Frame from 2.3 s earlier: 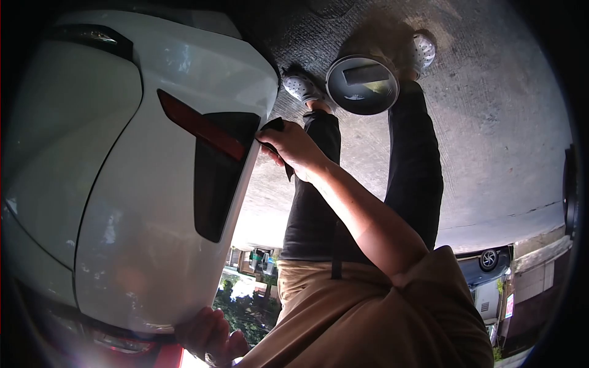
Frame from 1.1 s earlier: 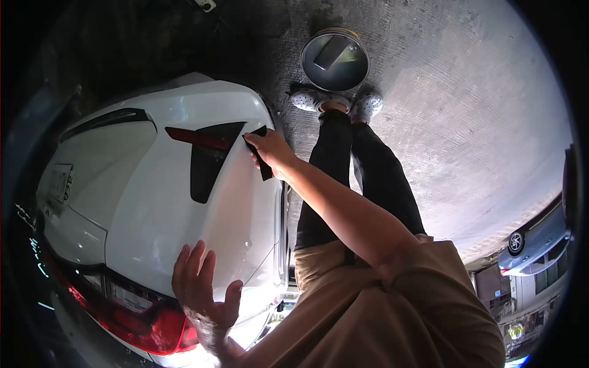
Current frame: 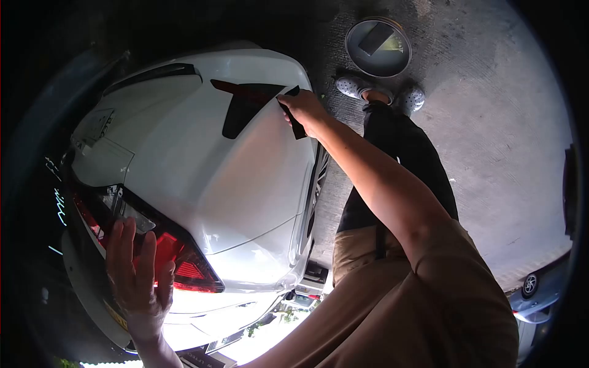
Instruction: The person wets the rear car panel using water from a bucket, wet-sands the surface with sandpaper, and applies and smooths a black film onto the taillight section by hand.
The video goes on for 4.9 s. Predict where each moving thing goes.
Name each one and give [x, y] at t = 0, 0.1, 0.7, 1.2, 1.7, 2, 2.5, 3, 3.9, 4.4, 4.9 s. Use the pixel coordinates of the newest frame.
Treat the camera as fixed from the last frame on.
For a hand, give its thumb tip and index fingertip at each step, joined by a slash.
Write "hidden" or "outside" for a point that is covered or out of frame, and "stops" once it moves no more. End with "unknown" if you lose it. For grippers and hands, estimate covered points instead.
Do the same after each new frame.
black sandpaper sheet: [293, 113] [292, 127] [263, 173] [336, 192] [421, 215] [463, 228] [408, 260] [400, 258] [386, 255] [385, 256] [390, 251]
left hand: [167, 260]/[151, 232] [159, 243]/[145, 218] [130, 203]/[119, 183] [130, 196]/[118, 174] [123, 203]/[110, 178] [185, 236]/[151, 202] [257, 209]/[255, 165] [257, 201]/[252, 155] [257, 193]/[246, 143] [239, 223]/[231, 175] [221, 251]/[208, 204]
right hand: [277, 98]/[281, 108] [270, 114]/[277, 123] [264, 181]/[242, 139] [269, 198]/[231, 176] [268, 240]/[220, 226] [464, 228]/[471, 195] [409, 261]/[419, 252] [378, 253]/[384, 246] [383, 256]/[387, 248] [381, 256]/[385, 248] [387, 249]/[388, 243]

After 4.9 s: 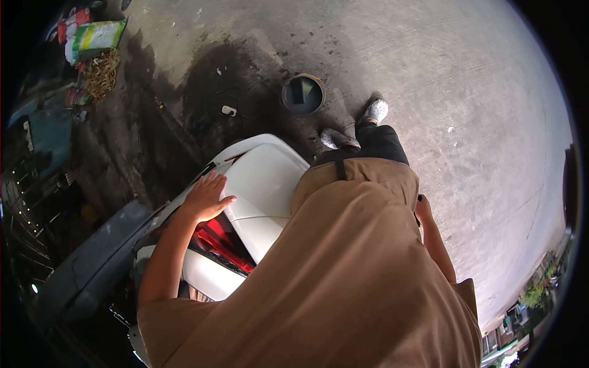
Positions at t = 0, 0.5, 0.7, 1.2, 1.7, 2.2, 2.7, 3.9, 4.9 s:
black sandpaper sheet: [420, 199] [423, 207] [423, 213] [421, 231] [423, 240] hidden hidden [425, 142] [269, 148]
left hand: [233, 200]/[222, 177] [244, 176]/[235, 160] [250, 170]/[241, 156] unknown
right hand: [414, 198]/[413, 196] [417, 208]/[419, 202] [416, 214]/[420, 208] [415, 231]/[419, 226] [421, 237]/[425, 232] [416, 219]/[416, 218] [415, 214]/[414, 213] [418, 132]/[418, 132] [269, 147]/[259, 141]

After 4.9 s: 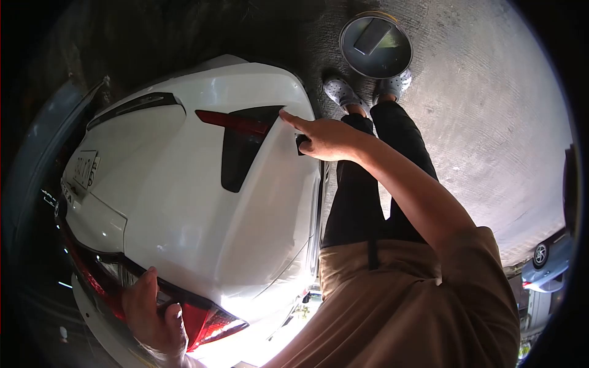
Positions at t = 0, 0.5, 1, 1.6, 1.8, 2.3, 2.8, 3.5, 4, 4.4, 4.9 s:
black sandpaper sheet: [302, 144] [313, 139] [296, 144] [296, 139] [297, 138] [300, 130] [301, 120] [297, 141] [291, 149] [311, 139] [287, 139]
left hand: [173, 311]/[141, 270] [164, 305]/[137, 267] [178, 297]/[151, 261] [178, 292]/[151, 257] [176, 294]/[151, 258] [180, 297]/[152, 260] [191, 303]/[161, 267] [206, 279]/[181, 247] [196, 296]/[170, 264] [188, 297]/[162, 265] [176, 292]/[149, 255]
right hand: [304, 147]/[285, 112] [297, 123]/[298, 128] [276, 125]/[281, 136] [277, 124]/[283, 133] [276, 121]/[282, 129] [279, 116]/[285, 125] [288, 123]/[294, 115] [278, 137]/[288, 140] [271, 134]/[281, 147] [301, 122]/[304, 129] [291, 152]/[287, 130]

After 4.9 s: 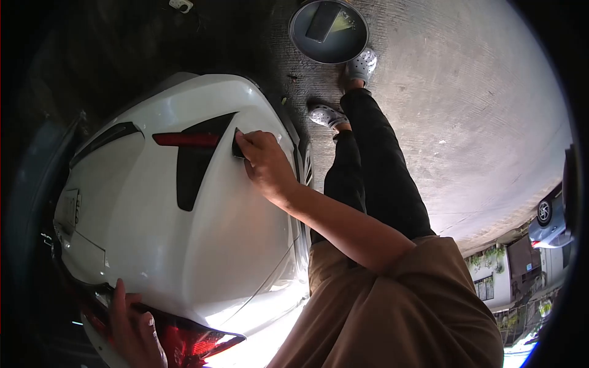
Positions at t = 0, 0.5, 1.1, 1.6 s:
black sandpaper sheet: [238, 145] [229, 180] [223, 182] [221, 156]
right hand: [246, 158]/[236, 136] [239, 189]/[227, 167] [236, 185]/[222, 165] [235, 168]/[223, 148]

